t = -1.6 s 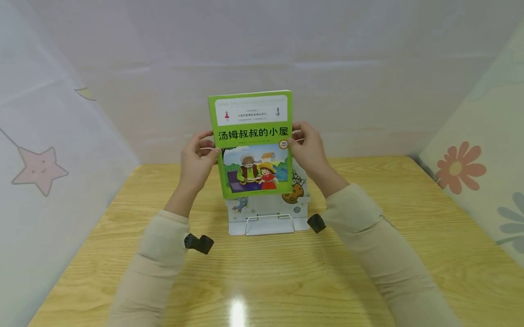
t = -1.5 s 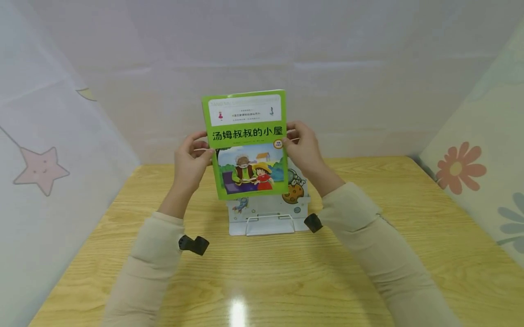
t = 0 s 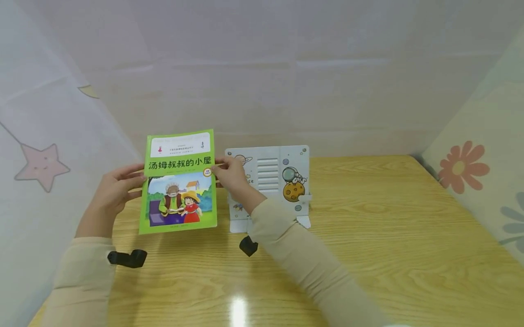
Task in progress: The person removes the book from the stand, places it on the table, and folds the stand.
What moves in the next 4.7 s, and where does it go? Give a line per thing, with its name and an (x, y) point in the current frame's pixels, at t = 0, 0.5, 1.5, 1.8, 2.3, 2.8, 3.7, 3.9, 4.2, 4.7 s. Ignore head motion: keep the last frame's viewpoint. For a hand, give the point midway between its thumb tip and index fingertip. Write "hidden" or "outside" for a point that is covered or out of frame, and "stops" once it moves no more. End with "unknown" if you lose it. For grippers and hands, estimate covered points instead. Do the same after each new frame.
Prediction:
green illustrated book: (179, 182) (175, 197) (178, 212) (178, 214) (178, 217) stops
left hand: (150, 170) (151, 185) (156, 202) (158, 203) (160, 206) (158, 210) (155, 209) (154, 209) (154, 197) (171, 182)
right hand: (215, 164) (210, 181) (210, 205) (210, 208) (213, 209) (213, 211) (212, 214) (210, 213) (206, 205) (224, 193)

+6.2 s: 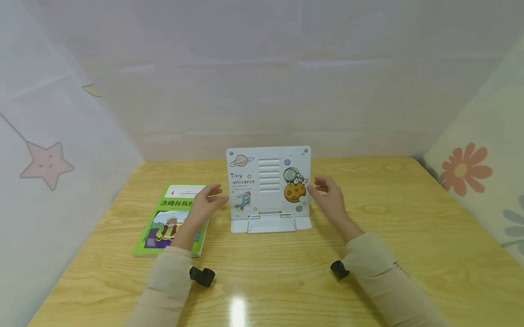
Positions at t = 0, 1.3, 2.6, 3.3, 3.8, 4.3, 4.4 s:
left hand: (228, 191) (244, 195) (241, 196) (236, 193) (241, 203) (244, 215) (246, 218)
right hand: (317, 183) (308, 193) (310, 193) (314, 187) (314, 181) (308, 175) (306, 174)

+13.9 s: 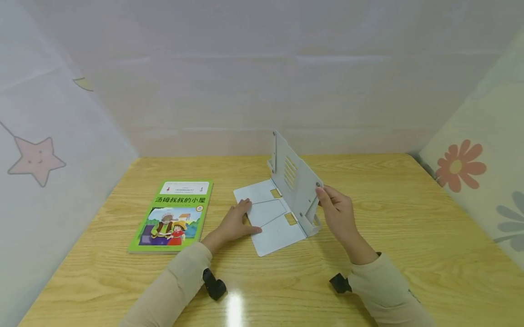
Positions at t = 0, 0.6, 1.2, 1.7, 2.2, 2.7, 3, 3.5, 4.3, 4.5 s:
white folding book stand with space cartoons: (285, 201) (282, 202) (276, 204) (271, 202) (270, 203) (267, 206) (265, 208) (263, 211) (262, 215) (262, 216)
left hand: (261, 216) (260, 215) (258, 209) (251, 177) (250, 177) (243, 187) (239, 194) (234, 204) (230, 214) (229, 215)
right hand: (322, 188) (308, 193) (292, 200) (279, 208) (269, 218) (259, 227) (254, 234) (246, 242) (242, 252) (243, 253)

